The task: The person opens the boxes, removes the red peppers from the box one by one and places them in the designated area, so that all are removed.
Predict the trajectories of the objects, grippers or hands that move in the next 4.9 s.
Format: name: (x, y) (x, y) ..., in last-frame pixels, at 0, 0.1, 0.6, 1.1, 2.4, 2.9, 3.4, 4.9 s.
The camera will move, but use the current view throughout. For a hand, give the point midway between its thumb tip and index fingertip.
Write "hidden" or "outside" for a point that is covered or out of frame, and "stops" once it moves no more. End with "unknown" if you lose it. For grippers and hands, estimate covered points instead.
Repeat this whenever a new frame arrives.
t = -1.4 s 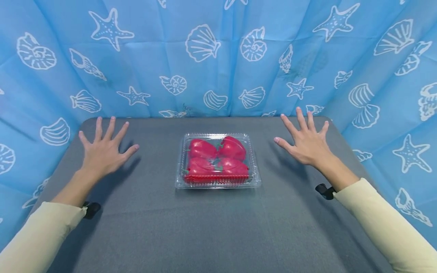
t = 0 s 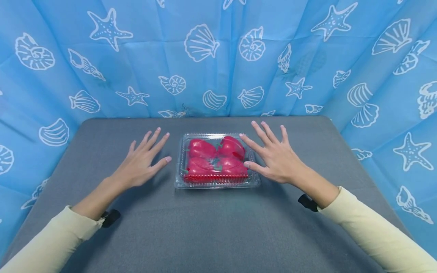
left hand: (173, 146) (175, 147) (182, 155) (183, 157) (182, 164) (186, 164) (187, 166) (188, 169)

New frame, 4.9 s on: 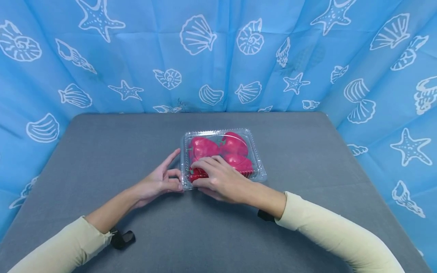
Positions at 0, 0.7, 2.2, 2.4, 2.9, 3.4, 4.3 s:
right hand: (199, 190) (198, 188) (197, 188) (198, 185) (207, 180) (224, 176) (248, 174)

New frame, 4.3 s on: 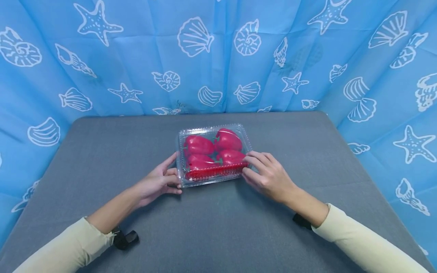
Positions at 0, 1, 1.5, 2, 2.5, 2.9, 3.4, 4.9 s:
right hand: (248, 175) (256, 173) (258, 173) (259, 172) (257, 173) (257, 175) (258, 174) (263, 119)

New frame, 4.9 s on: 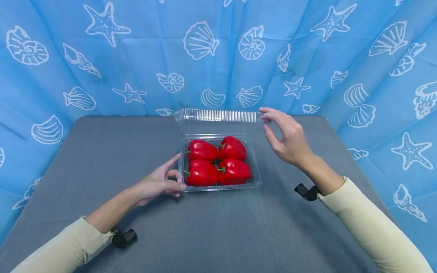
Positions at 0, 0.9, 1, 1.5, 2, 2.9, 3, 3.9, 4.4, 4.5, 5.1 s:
clear plastic clamshell box: (218, 158) (219, 157) (219, 157) (221, 160) (223, 162) stops
left hand: (187, 169) (187, 169) (188, 170) (189, 172) (190, 174) (190, 175) stops
right hand: (266, 123) (264, 96) (261, 98) (259, 109) (259, 116) (259, 126) (259, 128) (257, 133) (252, 155) (252, 159) (251, 171)

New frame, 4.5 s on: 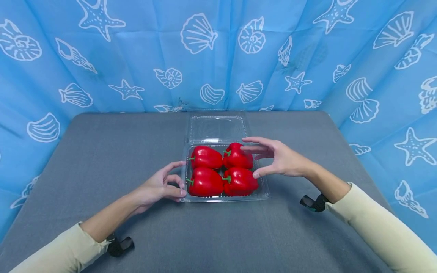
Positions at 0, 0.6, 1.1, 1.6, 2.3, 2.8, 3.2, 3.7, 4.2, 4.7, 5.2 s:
right hand: (252, 157) (251, 169) (243, 179) (241, 179) (240, 179) (240, 182) (241, 182) (241, 181) (242, 180) (241, 177) (240, 172)

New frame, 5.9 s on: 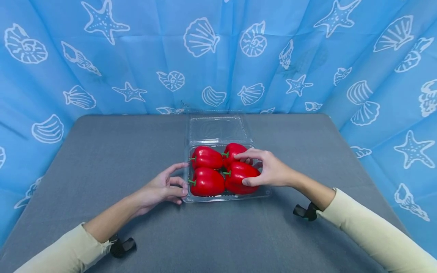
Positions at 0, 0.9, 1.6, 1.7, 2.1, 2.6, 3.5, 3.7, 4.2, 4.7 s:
red bell pepper: (242, 177) (246, 172) (261, 144) (264, 140) (278, 131) (292, 128) (299, 137) stops
right hand: (244, 170) (250, 162) (270, 136) (273, 133) (288, 122) (301, 121) (307, 129) (307, 130) (307, 130) (300, 124)

